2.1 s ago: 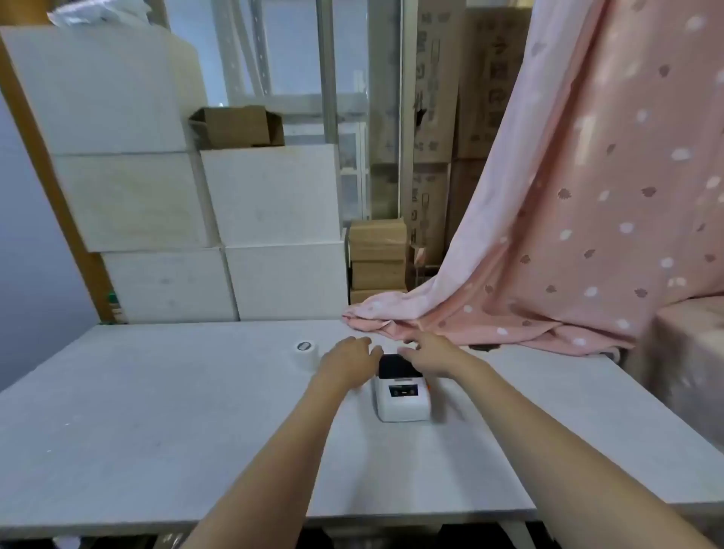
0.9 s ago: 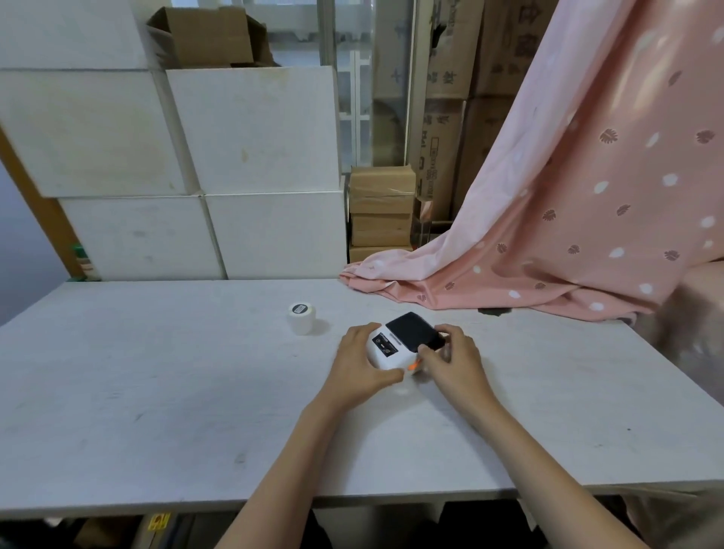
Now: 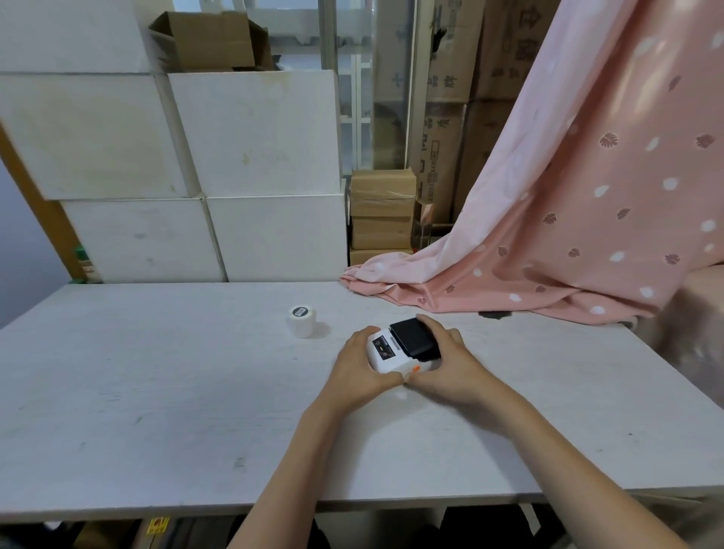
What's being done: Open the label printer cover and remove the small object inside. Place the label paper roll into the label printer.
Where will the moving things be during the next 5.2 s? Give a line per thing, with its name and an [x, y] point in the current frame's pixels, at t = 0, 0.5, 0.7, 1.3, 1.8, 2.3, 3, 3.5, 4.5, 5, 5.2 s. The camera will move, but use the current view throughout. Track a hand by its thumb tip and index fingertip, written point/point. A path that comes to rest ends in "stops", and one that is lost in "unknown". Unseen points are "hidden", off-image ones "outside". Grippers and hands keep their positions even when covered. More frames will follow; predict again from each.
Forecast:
white label paper roll: [301, 320] [301, 320] [301, 320] [301, 320] [301, 320] [301, 320] [300, 318] [302, 320] [378, 308] [395, 312] [405, 315]
small white tube: hidden [410, 351] [410, 351] hidden hidden [473, 356] [475, 361] [477, 366] [477, 366] hidden hidden
left hand: [407, 373]/[390, 335] [412, 377]/[395, 340] [407, 381]/[388, 339] [417, 382]/[386, 341] [419, 380]/[384, 340] [426, 370]/[379, 341] [308, 330]/[280, 314] [314, 328]/[298, 317] [389, 319]/[379, 294] [405, 324]/[401, 301] [409, 326]/[400, 299]
right hand: [407, 376]/[416, 313] [446, 351]/[428, 316] [450, 345]/[445, 340] [424, 338]/[417, 330] [426, 328]/[421, 323] [480, 357]/[486, 358] [435, 319]/[430, 311] [367, 317]/[362, 311] [392, 305]/[373, 304] [407, 314]/[393, 303] [415, 320]/[402, 301]

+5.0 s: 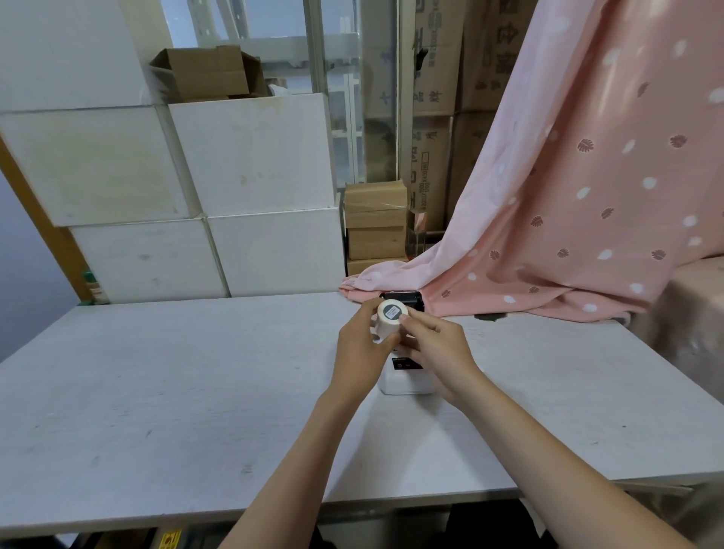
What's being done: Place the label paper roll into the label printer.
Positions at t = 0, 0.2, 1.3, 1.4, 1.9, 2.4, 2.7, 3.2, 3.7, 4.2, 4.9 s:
white label printer with black cover: [406, 359] [406, 359] [406, 359] [407, 357] [401, 352] [393, 352] stops
white label paper roll: [390, 317] [400, 319] [424, 319] [424, 321] [403, 328] [398, 333] [394, 339] stops
left hand: [400, 328]/[395, 306] [404, 330]/[395, 304] [374, 364]/[397, 335] [375, 362]/[396, 335] [396, 366]/[396, 339] [396, 367]/[396, 344] [394, 368]/[391, 350] [392, 369]/[390, 347] [395, 371]/[385, 353] [396, 372]/[391, 337] [394, 372]/[389, 336]
right hand: [402, 319]/[388, 309] [410, 324]/[396, 306] [433, 315]/[427, 299] [434, 316]/[427, 301] [409, 326]/[405, 308] [402, 330]/[397, 314] [395, 336]/[387, 322] [395, 340]/[383, 333] [400, 337]/[396, 343] [397, 334]/[390, 326] [395, 334]/[403, 328]

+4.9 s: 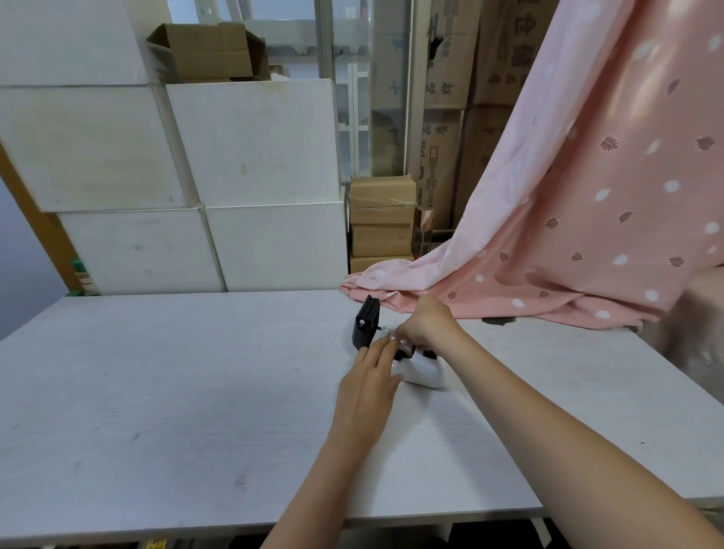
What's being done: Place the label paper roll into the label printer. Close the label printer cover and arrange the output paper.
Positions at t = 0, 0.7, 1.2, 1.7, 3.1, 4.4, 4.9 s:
white label printer with black cover: [407, 360] [410, 359] [409, 359] [410, 359] [419, 359] [393, 373] [393, 376]
left hand: [399, 378]/[395, 339] [402, 378]/[404, 347] [402, 378]/[409, 350] [394, 378]/[409, 353] [397, 382]/[407, 337] [379, 350]/[383, 327] [382, 353]/[374, 326]
right hand: [401, 338]/[410, 331] [430, 342]/[435, 340] [448, 354]/[449, 356] [464, 364]/[463, 362] [469, 349]/[462, 352] [415, 331]/[415, 333] [393, 341]/[394, 334]

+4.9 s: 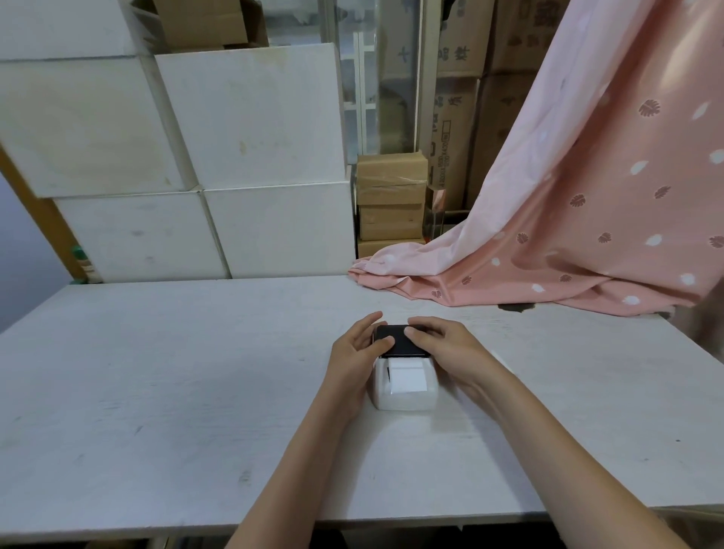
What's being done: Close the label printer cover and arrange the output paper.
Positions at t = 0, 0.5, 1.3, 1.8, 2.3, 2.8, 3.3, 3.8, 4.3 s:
left hand: [392, 342]/[384, 314] [393, 342]/[388, 318] [385, 370]/[400, 337] [389, 370]/[400, 335] [383, 369]/[388, 334] [381, 369]/[389, 333] [383, 369]/[391, 332] [384, 371]/[397, 335] [383, 373]/[397, 336]
right hand: [404, 329]/[405, 322] [405, 329]/[405, 318] [417, 367]/[413, 338] [412, 361]/[422, 333] [423, 373]/[416, 334] [421, 368]/[418, 335] [427, 377]/[417, 336] stops

